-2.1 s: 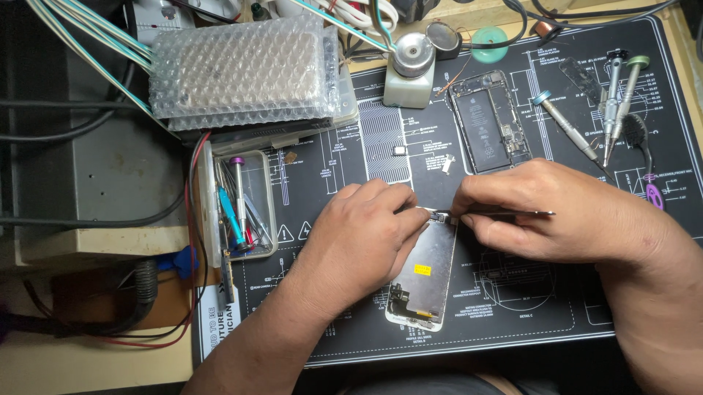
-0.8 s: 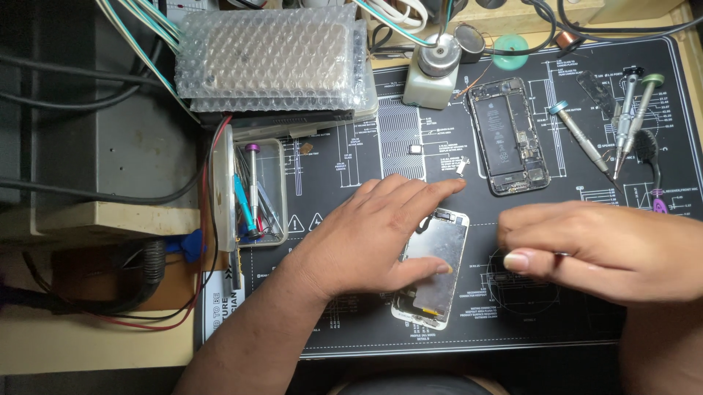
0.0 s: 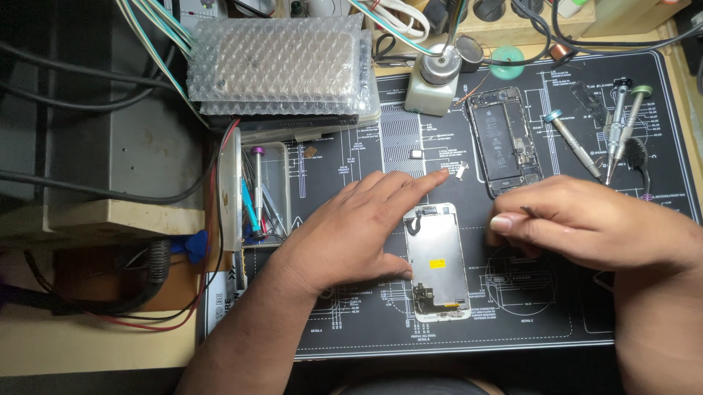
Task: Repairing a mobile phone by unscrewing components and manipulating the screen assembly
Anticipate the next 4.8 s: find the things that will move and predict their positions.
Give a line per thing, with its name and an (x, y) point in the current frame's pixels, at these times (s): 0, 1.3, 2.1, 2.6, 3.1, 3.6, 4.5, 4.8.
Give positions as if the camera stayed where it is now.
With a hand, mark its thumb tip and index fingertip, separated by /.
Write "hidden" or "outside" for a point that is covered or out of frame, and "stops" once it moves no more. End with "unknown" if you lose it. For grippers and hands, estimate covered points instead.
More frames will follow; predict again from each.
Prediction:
metal tweezers: (529, 213) hidden (579, 146) stops
silver screwdriver with blue cap: (574, 145) (570, 115) (502, 230) (522, 244) (511, 279) stops
small earpiece speaker: (416, 155) (416, 155) (419, 175) (423, 169) hidden hidden hidden (379, 164)
left hand: (404, 277)/(444, 173) (383, 166)/(385, 165) (418, 182)/(411, 173) (413, 177)/(428, 161) (392, 197)/(399, 190) (386, 200)/(382, 199) (380, 160)/(389, 155) (361, 153)/(371, 144)
right hand: (498, 225)/(533, 247) (581, 127)/(591, 133) (511, 239)/(526, 238) (503, 216)/(529, 210) (481, 178)/(458, 161) (464, 179)/(482, 181) (446, 189)/(446, 185) (464, 162)/(470, 157)

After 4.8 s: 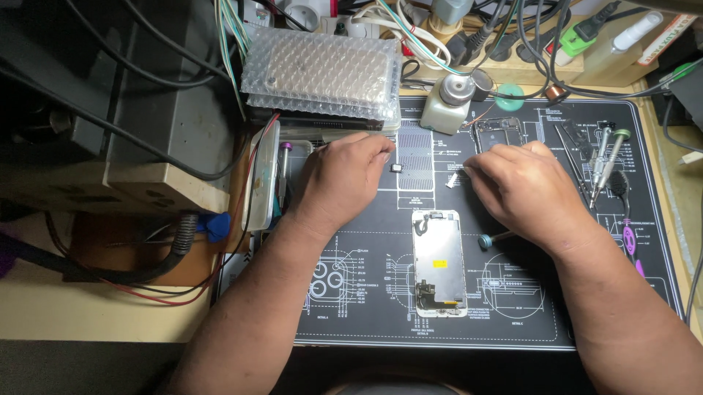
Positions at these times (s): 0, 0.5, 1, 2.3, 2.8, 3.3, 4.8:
small earpiece speaker: (397, 168) (394, 174) (424, 188) hidden hidden (404, 191) (462, 217)
left hand: (381, 157)/(390, 151) (390, 180)/(386, 172) (410, 191)/(414, 189) (387, 185)/(392, 183) (397, 197)/(399, 200) (397, 192)/(406, 186) (454, 209)/(449, 192)
right hand: (470, 175)/(475, 172) (489, 181)/(483, 166) (436, 194)/(437, 176) (443, 170)/(444, 167) (472, 168)/(470, 162) (520, 239)/(524, 239) (466, 221)/(469, 214)

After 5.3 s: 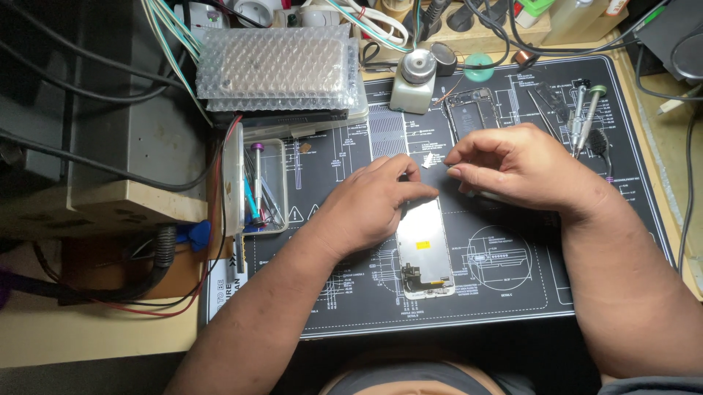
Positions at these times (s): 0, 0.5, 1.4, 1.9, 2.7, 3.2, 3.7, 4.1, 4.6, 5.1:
small earpiece speaker: (449, 168) (449, 174) (446, 179) (444, 180) (444, 183) (443, 183) (443, 183) (420, 204) (412, 203) (409, 207)
left hand: (394, 203)/(436, 195) (386, 209)/(429, 198) (401, 216)/(420, 212) (398, 212)/(406, 210) (403, 213)/(415, 207) (398, 213)/(405, 203) (393, 212)/(407, 203) (386, 206)/(397, 206) stops
right hand: (456, 176)/(450, 171) (457, 183)/(452, 175) (458, 188)/(446, 178) (455, 188)/(446, 180) (453, 191)/(446, 182) (453, 191)/(447, 184) (453, 192)/(446, 183) (434, 207)/(427, 204) (421, 210)/(419, 208) (420, 216)/(418, 210)

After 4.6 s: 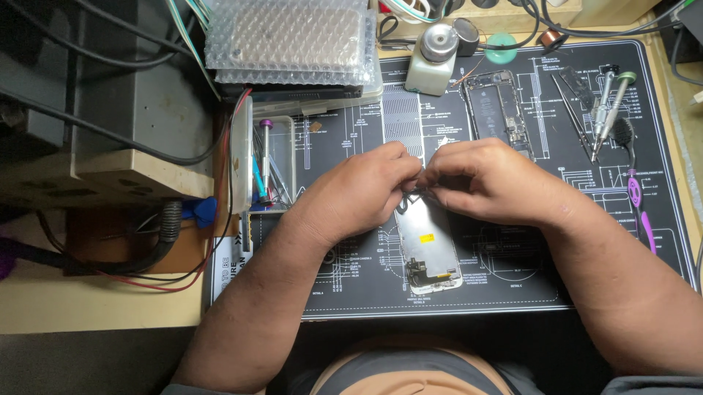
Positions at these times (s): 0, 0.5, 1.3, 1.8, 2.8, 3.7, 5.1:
left hand: (394, 188)/(403, 190) (395, 186)/(406, 189) (396, 186)/(407, 189) (396, 184)/(407, 189) (403, 200)/(383, 210) (413, 202)/(402, 205) (394, 175)/(383, 178)
right hand: (433, 195)/(432, 192) (431, 201)/(430, 194) (430, 202)/(431, 193) (429, 191)/(430, 183) (443, 180)/(442, 175) (439, 207)/(433, 202) (427, 193)/(425, 189)

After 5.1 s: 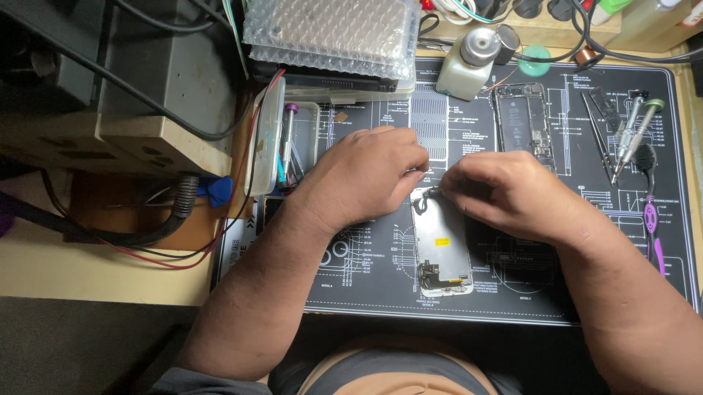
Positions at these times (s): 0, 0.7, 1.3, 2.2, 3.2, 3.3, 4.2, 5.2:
left hand: (419, 174)/(407, 176) (431, 184)/(446, 167) (432, 188)/(440, 166) (426, 194)/(426, 197) (423, 202)/(427, 203) (426, 203)/(429, 203) stops

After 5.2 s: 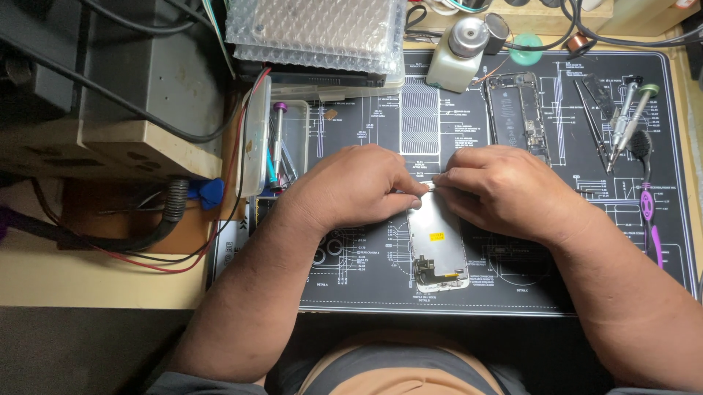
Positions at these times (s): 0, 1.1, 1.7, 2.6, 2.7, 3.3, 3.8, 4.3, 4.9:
left hand: (414, 203)/(426, 195) (411, 200)/(418, 196) (430, 185)/(427, 174) (413, 184)/(416, 184) (422, 186)/(417, 187) (432, 182)/(421, 182) (419, 181)/(416, 179) (422, 181)/(425, 172) (421, 183)/(415, 179)
right hand: (442, 193)/(440, 185) (445, 198)/(444, 196) (450, 202)/(457, 200) (458, 190)/(439, 182) (460, 185)/(444, 178) (466, 184)/(454, 176) (464, 185)/(450, 175) (461, 186)/(448, 171) (462, 187)/(446, 172)

